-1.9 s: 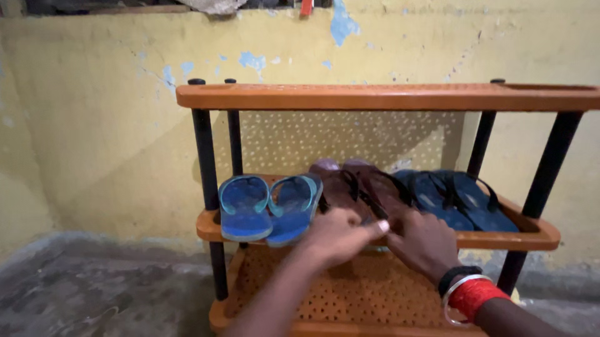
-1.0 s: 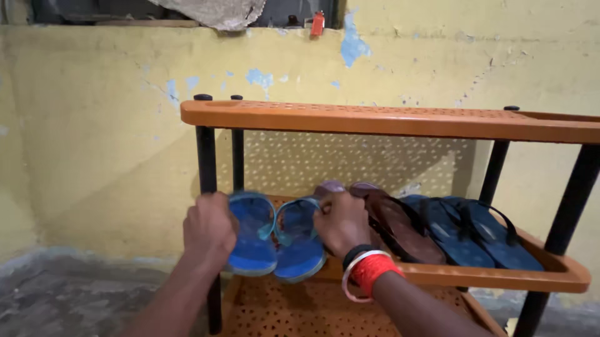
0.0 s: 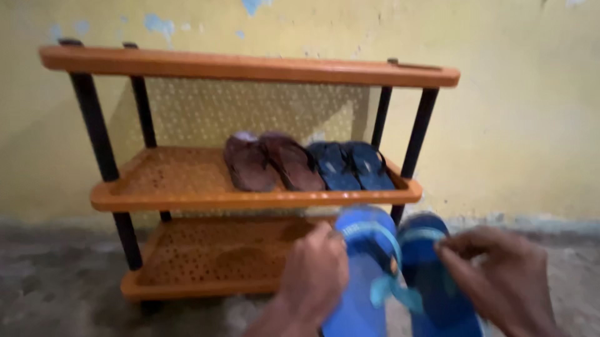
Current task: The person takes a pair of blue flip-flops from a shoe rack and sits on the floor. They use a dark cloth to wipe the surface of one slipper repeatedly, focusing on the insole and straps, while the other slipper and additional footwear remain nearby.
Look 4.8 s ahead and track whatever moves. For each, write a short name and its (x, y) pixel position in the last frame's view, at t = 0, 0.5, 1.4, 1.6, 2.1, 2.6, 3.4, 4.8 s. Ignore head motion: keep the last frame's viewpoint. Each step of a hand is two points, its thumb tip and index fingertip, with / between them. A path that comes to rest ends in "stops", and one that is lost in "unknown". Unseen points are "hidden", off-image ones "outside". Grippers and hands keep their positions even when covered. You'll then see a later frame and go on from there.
bright blue flip-flop with teal straps: (364, 276) (390, 314) (379, 300) stops
bright blue flip-flop with teal straps: (433, 279) (433, 334) hidden hidden hidden hidden hidden outside
maroon flip-flop: (247, 163) (247, 163) (247, 163) (247, 163) (247, 163) (265, 168) (260, 143) (375, 242)
maroon flip-flop: (292, 162) (292, 162) (292, 162) (292, 162) (292, 162) (280, 160) (282, 130) (423, 237)
left hand: (340, 248)/(339, 255) (370, 293)/(369, 295) (365, 276)/(364, 250) (342, 232)/(348, 207) (265, 178)/(250, 155) (265, 168)/(260, 173) (253, 138)/(255, 151) (377, 263)/(362, 240)
right hand: (445, 254)/(451, 248) (442, 303)/(448, 302) (392, 301)/(404, 303) (363, 243)/(375, 245) (317, 175)/(317, 173) (274, 169)/(284, 170) (273, 136)/(280, 137) (388, 270)/(400, 232)

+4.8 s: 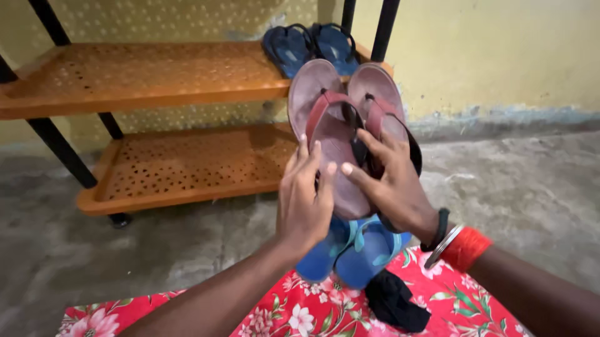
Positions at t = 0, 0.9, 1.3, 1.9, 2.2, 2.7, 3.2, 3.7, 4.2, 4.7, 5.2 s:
maroon flip-flop: (326, 136) (328, 192) (305, 199) stops
maroon flip-flop: (382, 122) (368, 200) (359, 224) stops
dark blue flip-flop with black straps: (288, 50) (288, 50) (288, 50) (296, 70) (290, 73) (280, 6) (271, 18) (319, 185) (341, 219) (330, 238) (258, 307)
dark blue flip-flop with black straps: (336, 47) (336, 47) (336, 47) (329, 59) (330, 61) outside outside (373, 172) (378, 197) (382, 217) (382, 217)
left hand: (331, 163)/(316, 141) (338, 200)/(328, 200) (315, 143)/(315, 144) (281, 51)/(257, 34) (289, 68)/(280, 69) outside/(280, 8) outside/(271, 4) (328, 200)/(326, 154) (335, 236)/(349, 171) (323, 255)/(326, 209) (257, 325)/(242, 293)
right hand: (344, 171)/(360, 129) (338, 217)/(349, 204) (327, 170)/(337, 155) (324, 61)/(329, 51) (300, 75)/(307, 72) (300, 15)/(297, 16) (299, 4)/(294, 3) (358, 211)/(357, 184) (377, 235)/(370, 223) (408, 284)/(412, 264) (382, 275)/(382, 262)

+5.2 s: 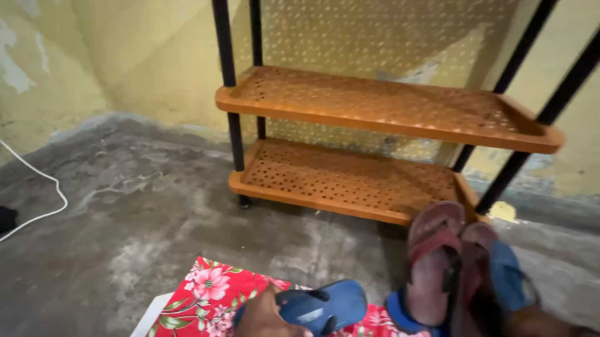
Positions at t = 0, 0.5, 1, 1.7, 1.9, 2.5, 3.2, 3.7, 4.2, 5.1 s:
dark blue flip-flop with black straps: (307, 308) (304, 294) (293, 283) (290, 263) (290, 256) (286, 256) (296, 256) (295, 255) (292, 259) (292, 259)
black cloth: hidden (423, 293) (336, 277) (329, 256) (326, 253) (317, 252) (349, 235) (346, 236) (328, 264) (320, 265)
left hand: (306, 329)/(290, 286) (288, 318)/(284, 267) (292, 313)/(292, 255) (295, 277)/(286, 231) (292, 276)/(285, 232) (290, 278)/(287, 227) stops
right hand: (459, 311)/(458, 294) (448, 305)/(431, 290) (330, 293)/(357, 262) (346, 257)/(323, 246) (335, 256)/(327, 242) (335, 261)/(324, 235) (353, 252)/(349, 239) (352, 249)/(349, 223) (344, 268)/(328, 254) (346, 274)/(328, 255)

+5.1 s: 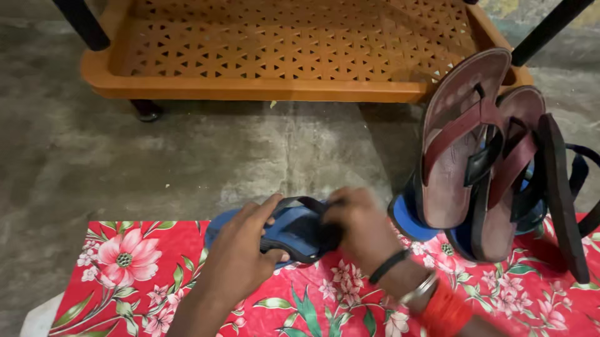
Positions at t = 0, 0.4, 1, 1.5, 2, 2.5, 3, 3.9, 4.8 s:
dark blue flip-flop with black straps: (284, 230) (283, 229) (290, 226) (287, 224) (294, 224) (291, 229) (289, 230) (295, 221) (311, 237)
black cloth: (317, 231) (327, 213) (316, 230) (316, 223) (354, 193) (349, 201) (353, 211) (347, 208) (363, 193)
left hand: (286, 257)/(278, 192) (283, 256)/(276, 191) (284, 249)/(280, 194) (283, 248)/(278, 194) (285, 248)/(278, 193) (285, 254)/(278, 192) (285, 257)/(278, 193) (303, 235)/(277, 200) (312, 285)/(293, 201)
right hand: (349, 238)/(326, 220) (329, 224)/(332, 217) (343, 231)/(313, 223) (325, 239)/(313, 223) (352, 208)/(349, 188) (354, 214)/(345, 199) (360, 227)/(342, 198) (353, 203)/(345, 188) (371, 189)/(366, 172)

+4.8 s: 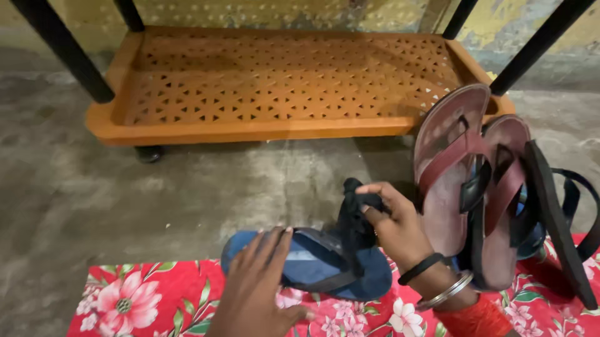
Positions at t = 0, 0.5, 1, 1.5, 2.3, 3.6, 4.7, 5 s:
dark blue flip-flop with black straps: (307, 263) (298, 264) (283, 254) (281, 252) (285, 255) (288, 248) (310, 301) (290, 274)
black cloth: (357, 217) (348, 218) (305, 261) (306, 251) (321, 239) (307, 245) (356, 197) (350, 204)
left hand: (310, 312)/(288, 228) (294, 268)/(269, 241) (272, 251)/(255, 247) (272, 247)/(258, 246) (273, 248)/(258, 245) (277, 244)/(259, 240) (313, 301)/(292, 256) (283, 240)/(262, 254)
right hand: (364, 213)/(359, 197) (361, 224)/(349, 196) (297, 282)/(301, 254) (302, 269)/(303, 250) (315, 254)/(319, 230) (307, 265)/(305, 243) (349, 201)/(364, 185) (351, 196)/(358, 194)

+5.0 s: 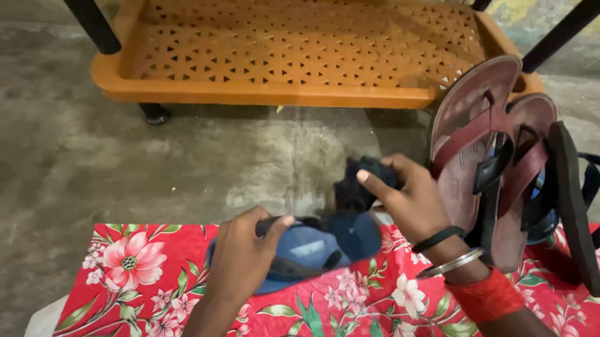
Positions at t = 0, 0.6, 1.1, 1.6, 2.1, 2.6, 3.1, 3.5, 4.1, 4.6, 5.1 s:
dark blue flip-flop with black straps: (298, 251) (296, 230) (303, 226) (301, 230) (303, 228) (304, 226) (304, 224) (302, 226) (300, 228) (283, 212) (289, 215)
black cloth: (363, 184) (342, 214) (354, 201) (363, 200) (369, 198) (361, 197) (374, 187) (345, 199) (360, 199) (304, 195) (367, 175)
left hand: (292, 217)/(270, 230) (302, 262)/(286, 198) (300, 260)/(282, 196) (292, 259)/(293, 202) (296, 256)/(291, 197) (296, 251)/(287, 195) (292, 251)/(285, 197) (292, 252)/(285, 198) (295, 247)/(275, 230) (295, 254)/(297, 249) (291, 253)/(303, 243)
right hand: (364, 176)/(371, 174) (359, 217)/(343, 200) (371, 201)/(362, 198) (379, 205)/(368, 199) (385, 200)/(380, 195) (377, 204)/(367, 196) (383, 197)/(375, 186) (362, 206)/(352, 198) (379, 204)/(371, 195) (316, 216)/(314, 182) (376, 192)/(368, 168)

